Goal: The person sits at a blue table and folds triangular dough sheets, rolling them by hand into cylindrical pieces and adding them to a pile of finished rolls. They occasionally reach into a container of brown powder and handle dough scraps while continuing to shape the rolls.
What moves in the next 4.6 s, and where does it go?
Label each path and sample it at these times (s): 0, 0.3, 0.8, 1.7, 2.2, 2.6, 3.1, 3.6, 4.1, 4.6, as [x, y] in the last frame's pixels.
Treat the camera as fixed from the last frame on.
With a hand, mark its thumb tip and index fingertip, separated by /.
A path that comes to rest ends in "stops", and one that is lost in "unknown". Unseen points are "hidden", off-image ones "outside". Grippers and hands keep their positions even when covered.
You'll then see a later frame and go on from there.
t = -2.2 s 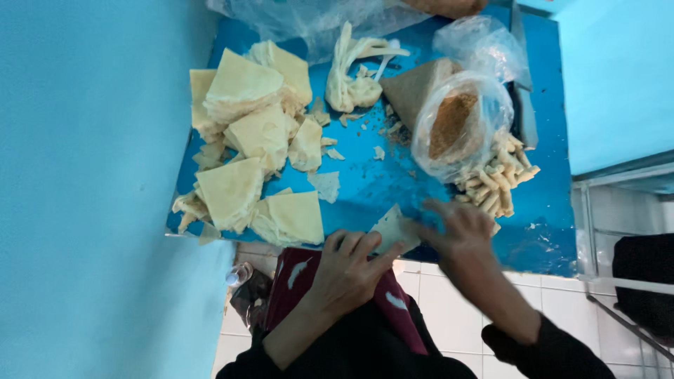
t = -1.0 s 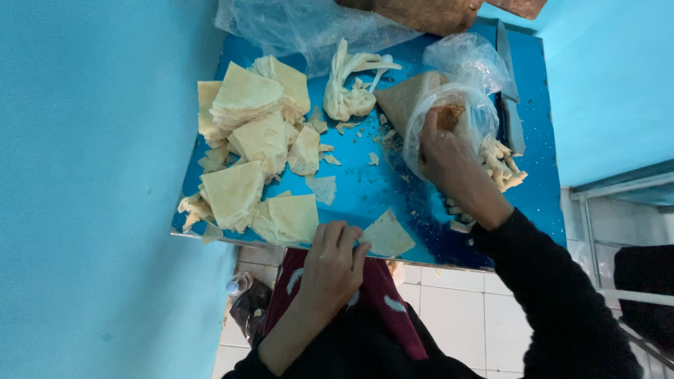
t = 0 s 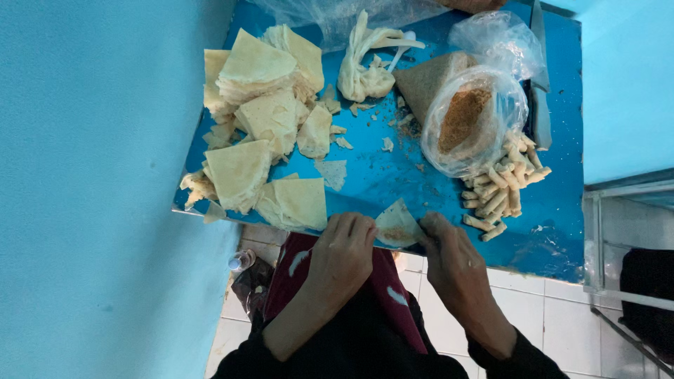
thin dough wrapper: [397, 226] [398, 226] [400, 223] [398, 214] [396, 215] [394, 218] [392, 225] [393, 219] [521, 163] [523, 163]
left hand: [375, 232]/[369, 228] [378, 236]/[377, 224] [371, 252]/[390, 231] [382, 232]/[388, 224] [381, 243]/[386, 233] [390, 214]/[383, 209] [378, 239]/[379, 235] [401, 242]/[386, 189] [315, 230]/[309, 201] [297, 238]/[284, 214]
right hand: [421, 241]/[426, 224] [422, 240]/[426, 211] [430, 242]/[423, 205] [403, 238]/[404, 199] [411, 241]/[410, 221] [405, 226]/[409, 188] [406, 236]/[411, 207] [423, 250]/[412, 205] [529, 180]/[570, 157] [367, 225]/[366, 196]

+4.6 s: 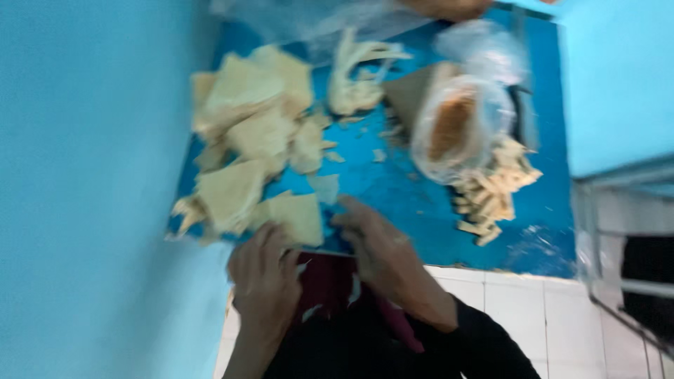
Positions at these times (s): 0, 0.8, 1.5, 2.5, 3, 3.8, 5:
thin dough wrapper: [513, 163] [516, 163] [415, 229] [512, 147] hidden hidden hidden
small dough roll: hidden hidden hidden hidden [461, 190] [393, 214] hidden
left hand: [295, 251]/[280, 229] [309, 247]/[306, 225] [417, 233]/[417, 208] [288, 237]/[288, 223] [425, 220]/[428, 195] [398, 216]/[393, 214] [312, 214]/[303, 186]
right hand: [364, 234]/[361, 206] [528, 162]/[554, 136] [426, 244]/[425, 205] [525, 142]/[549, 118] [486, 186]/[499, 149] [422, 242]/[439, 217] [340, 208]/[329, 180]

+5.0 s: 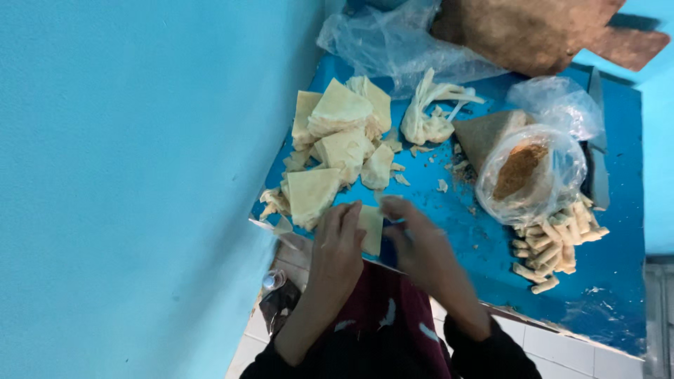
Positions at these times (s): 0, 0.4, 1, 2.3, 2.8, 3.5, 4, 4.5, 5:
twisted cream-colored bag of dough paste: [427, 116] [427, 116] [424, 109] [480, 294] [469, 338] [449, 339] [469, 346] [491, 337] outside
left hand: [362, 232]/[359, 203] [352, 237]/[350, 212] [404, 206]/[405, 185] [468, 283]/[480, 274] [473, 318]/[482, 316] [434, 276]/[454, 288] [455, 295]/[479, 287] outside/[527, 355] outside
right hand: [390, 231]/[385, 202] [392, 205]/[394, 172] [423, 107]/[422, 99] [466, 317]/[479, 294] [465, 369]/[475, 342] [498, 376]/[484, 367] [505, 364]/[487, 336] [458, 361]/[448, 342] outside/[474, 348]

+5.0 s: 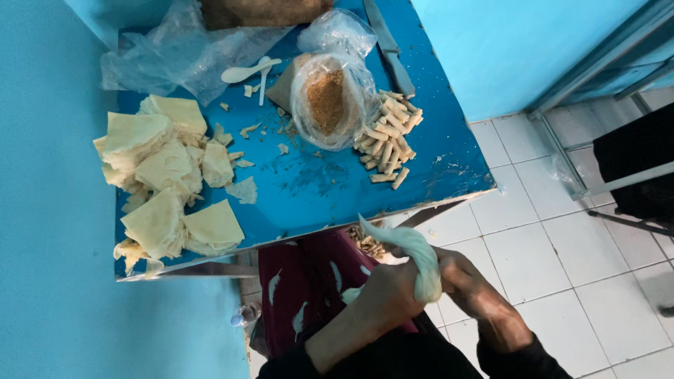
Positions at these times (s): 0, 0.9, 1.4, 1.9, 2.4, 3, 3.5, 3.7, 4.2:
twisted cream-colored bag of dough paste: [423, 268] [435, 237] [444, 230] [452, 218] [448, 220] [446, 223] [432, 226] [430, 230] [438, 228]
left hand: [437, 285]/[427, 271] [427, 260]/[431, 252] [444, 253]/[446, 239] [450, 233]/[453, 238] [440, 234]/[446, 219] [451, 240]/[444, 218] [431, 234]/[444, 241] [428, 231]/[443, 251] [447, 238]/[450, 234]
right hand: [451, 265]/[400, 253] [444, 228]/[423, 221] [451, 221]/[427, 213] [460, 214]/[436, 206] [463, 238]/[450, 216] [452, 234]/[456, 230] [441, 236]/[450, 225] [437, 243]/[437, 232] [459, 243]/[452, 234]

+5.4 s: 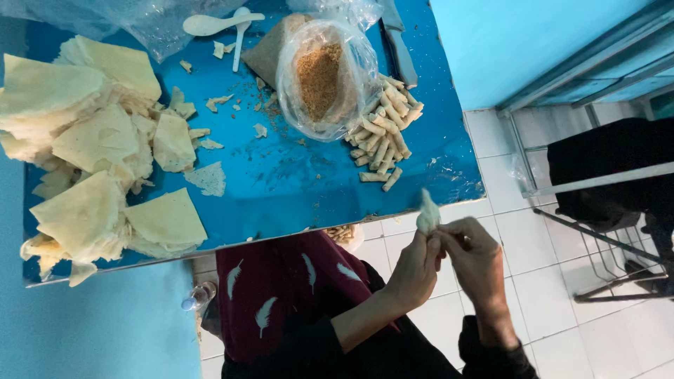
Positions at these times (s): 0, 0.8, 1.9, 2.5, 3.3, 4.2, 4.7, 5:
twisted cream-colored bag of dough paste: [428, 221] [435, 220] [444, 206] [440, 206] [449, 198] [455, 248] [460, 246] [457, 258]
left hand: [439, 238]/[440, 235] [437, 240]/[436, 234] [444, 220]/[455, 237] [448, 219]/[457, 234] [462, 250]/[467, 250] [464, 246]/[470, 262] [467, 253]/[480, 263] [466, 255]/[477, 271]
right hand: [441, 234]/[441, 230] [442, 226]/[442, 221] [452, 215]/[455, 207] [451, 204]/[457, 200] [455, 205]/[454, 205] [462, 204]/[456, 199] [458, 201]/[464, 192] [463, 210]/[456, 195]

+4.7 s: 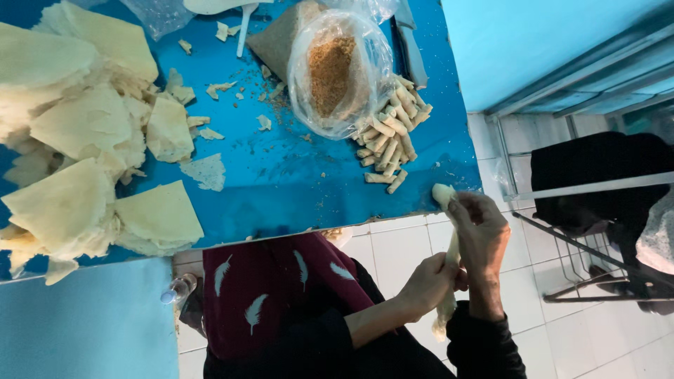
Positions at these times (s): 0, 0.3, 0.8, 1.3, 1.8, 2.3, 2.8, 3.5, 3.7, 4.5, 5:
twisted cream-colored bag of dough paste: [453, 249] [450, 262] [451, 289] [482, 265] [484, 250] [304, 125] outside [195, 6] stops
thin dough wrapper: [160, 213] [160, 213] [160, 213] [160, 213] [160, 213] [160, 213] [160, 213] [160, 213] [160, 213] [168, 207] [190, 200]
left hand: [458, 256]/[469, 267] [456, 259]/[466, 274] [454, 263]/[460, 274] [484, 282]/[484, 270] [470, 281]/[459, 261] [299, 127]/[290, 111] [124, 44]/outside [184, 218]/[175, 206] [183, 230]/[175, 219] [200, 238]/[195, 226] [206, 247]/[202, 219]
right hand: [453, 205]/[459, 197] [457, 214]/[452, 199] [462, 229]/[454, 200] [500, 209]/[498, 195] [524, 184]/[531, 174] [332, 153]/[332, 116] outside [242, 94]/[228, 88] [231, 205]/[211, 205] [215, 201]/[212, 196] [233, 182]/[233, 181]

